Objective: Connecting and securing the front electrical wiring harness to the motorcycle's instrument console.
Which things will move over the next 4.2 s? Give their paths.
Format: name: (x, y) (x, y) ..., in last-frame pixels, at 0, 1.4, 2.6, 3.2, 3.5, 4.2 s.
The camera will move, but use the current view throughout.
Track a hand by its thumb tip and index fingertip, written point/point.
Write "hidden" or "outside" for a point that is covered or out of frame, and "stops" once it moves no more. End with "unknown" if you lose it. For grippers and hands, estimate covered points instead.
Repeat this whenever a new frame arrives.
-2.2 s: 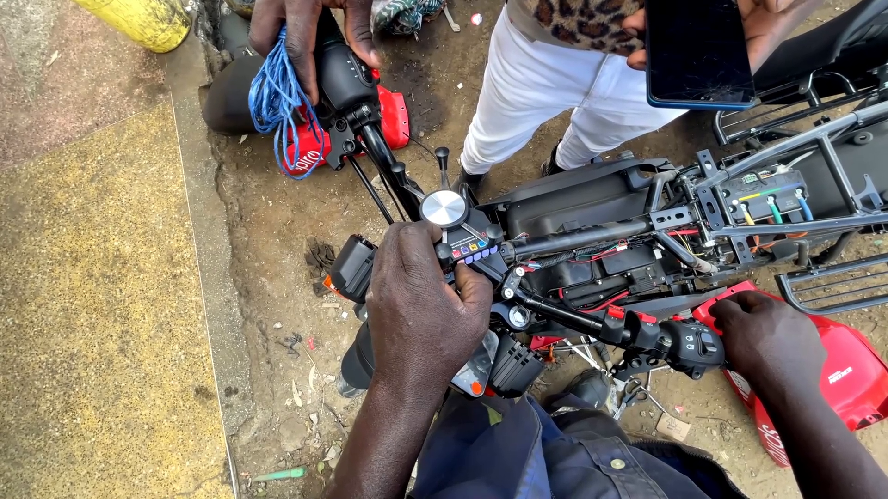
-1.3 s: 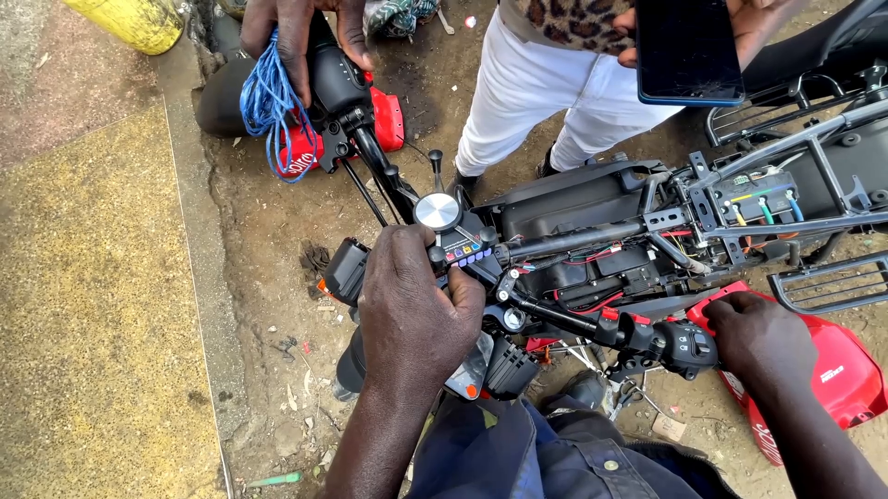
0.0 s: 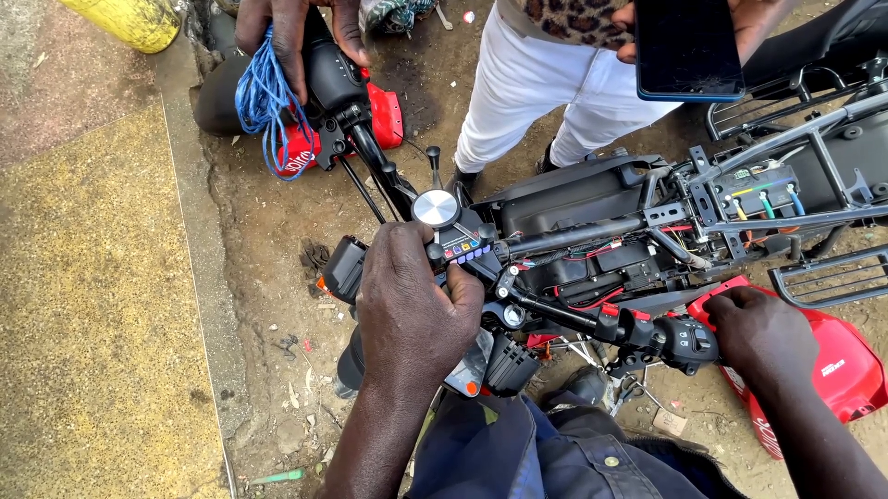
left hand: (451, 272)/(428, 239) (451, 269)/(429, 239) (452, 273)/(429, 238) (452, 273)/(431, 238) (451, 272)/(429, 239) (458, 277)/(390, 212)

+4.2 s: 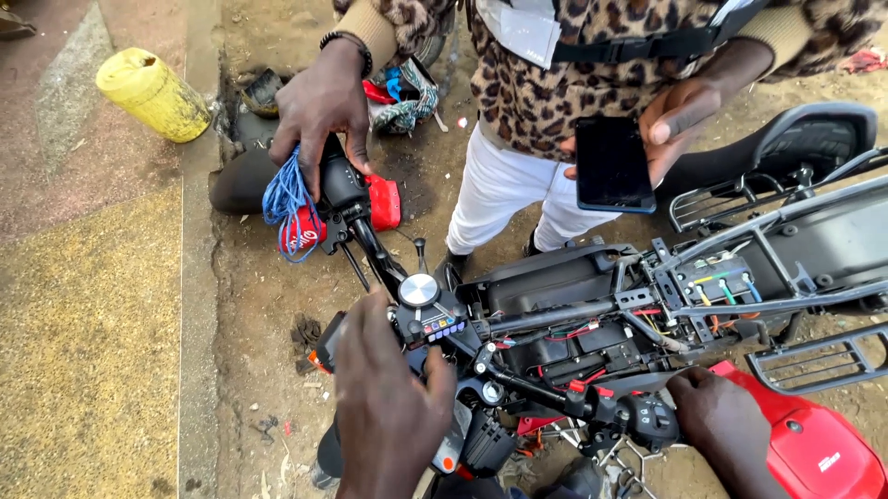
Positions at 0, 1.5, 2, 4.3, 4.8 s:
left hand: (432, 351)/(377, 294) (363, 256)/(396, 247) (368, 255)/(399, 246) unknown
right hand: (681, 393)/(679, 405) (698, 405)/(694, 398) (690, 386)/(683, 398) unknown

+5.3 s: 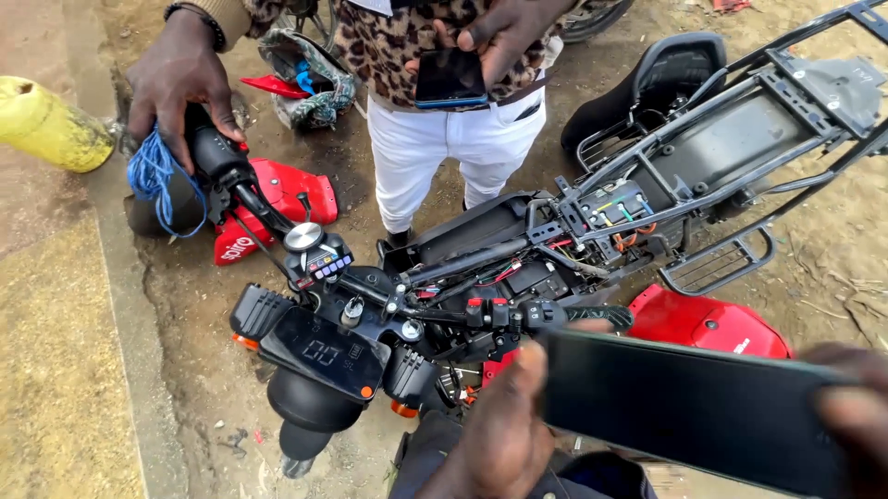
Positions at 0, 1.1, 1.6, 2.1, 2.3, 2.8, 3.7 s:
smartphone in dark green case: (690, 412) (637, 423) (601, 393) (608, 402) (602, 413) (587, 410) (637, 431)
left hand: (525, 347)/(597, 328) (567, 318)/(614, 300) (543, 308)/(574, 313) (558, 321)/(576, 312) (581, 341)/(566, 304) (527, 334)/(551, 312) (548, 399)/(561, 401)

